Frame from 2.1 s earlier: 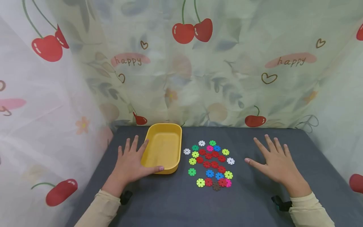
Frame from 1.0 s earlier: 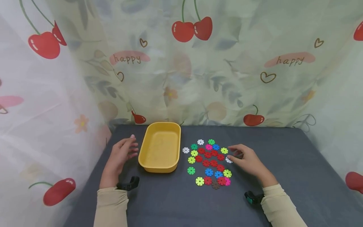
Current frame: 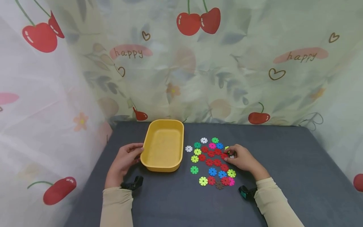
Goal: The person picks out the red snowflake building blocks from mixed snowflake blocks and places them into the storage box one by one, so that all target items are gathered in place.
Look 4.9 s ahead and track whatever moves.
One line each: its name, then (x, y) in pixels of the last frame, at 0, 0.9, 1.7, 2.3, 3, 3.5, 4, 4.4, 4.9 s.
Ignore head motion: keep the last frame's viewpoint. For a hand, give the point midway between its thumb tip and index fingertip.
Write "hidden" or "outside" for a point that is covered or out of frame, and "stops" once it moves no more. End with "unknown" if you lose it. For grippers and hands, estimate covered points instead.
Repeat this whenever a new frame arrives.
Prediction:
red snowflake block: (224, 156) (227, 154) (194, 146) (176, 148) (152, 164) stops
right hand: (223, 154) (226, 150) (194, 142) (177, 144) (186, 143) (210, 141) (217, 145) (215, 147) (214, 151)

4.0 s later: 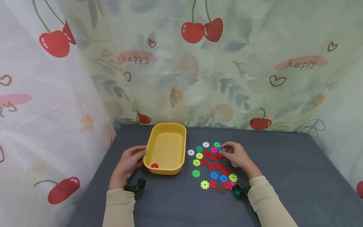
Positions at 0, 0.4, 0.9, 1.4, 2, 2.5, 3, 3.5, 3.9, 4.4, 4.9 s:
red snowflake block: (220, 156) (220, 156) (219, 156) (220, 156) (209, 152) (186, 150) (158, 156) stops
right hand: (219, 149) (217, 151) (216, 154) (216, 155) (207, 149) (186, 146) (181, 149) (191, 147) (201, 148) (209, 151) (210, 154)

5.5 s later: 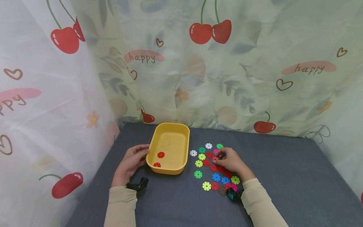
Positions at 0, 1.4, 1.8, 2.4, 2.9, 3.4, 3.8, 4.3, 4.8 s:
red snowflake block: (215, 160) (187, 148) (160, 154) stops
red snowflake block: (209, 154) hidden hidden hidden hidden (209, 154) (209, 154) (202, 151) (184, 152)
right hand: (213, 157) (187, 145) (188, 144) (198, 146) (204, 149) (206, 151) (206, 153) (199, 147) (184, 148)

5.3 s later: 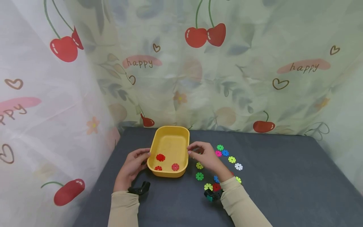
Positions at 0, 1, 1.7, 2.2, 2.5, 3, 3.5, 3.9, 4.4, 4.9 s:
red snowflake block: (206, 164) (206, 164) (206, 164) (207, 158) (203, 155) (191, 154) (183, 157) (181, 163) stops
right hand: (188, 149) (207, 158) (205, 162) (205, 157) (201, 154) (190, 153) (183, 153) (183, 152) (201, 151) (217, 153)

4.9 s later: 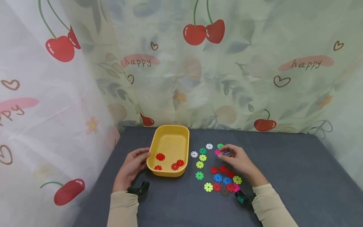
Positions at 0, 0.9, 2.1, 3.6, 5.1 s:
red snowflake block: (223, 169) (222, 168) (216, 156) (175, 165) (175, 165)
right hand: (217, 153) (220, 165) (213, 154) (188, 150) (226, 167)

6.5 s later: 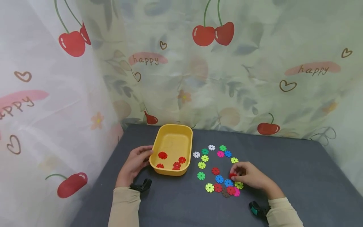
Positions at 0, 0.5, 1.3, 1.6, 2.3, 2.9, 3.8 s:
red snowflake block: (233, 175) (222, 162) (194, 154) (186, 154) (178, 168) stops
right hand: (229, 174) (220, 162) (193, 154) (185, 153) (187, 151) (206, 154) (212, 164)

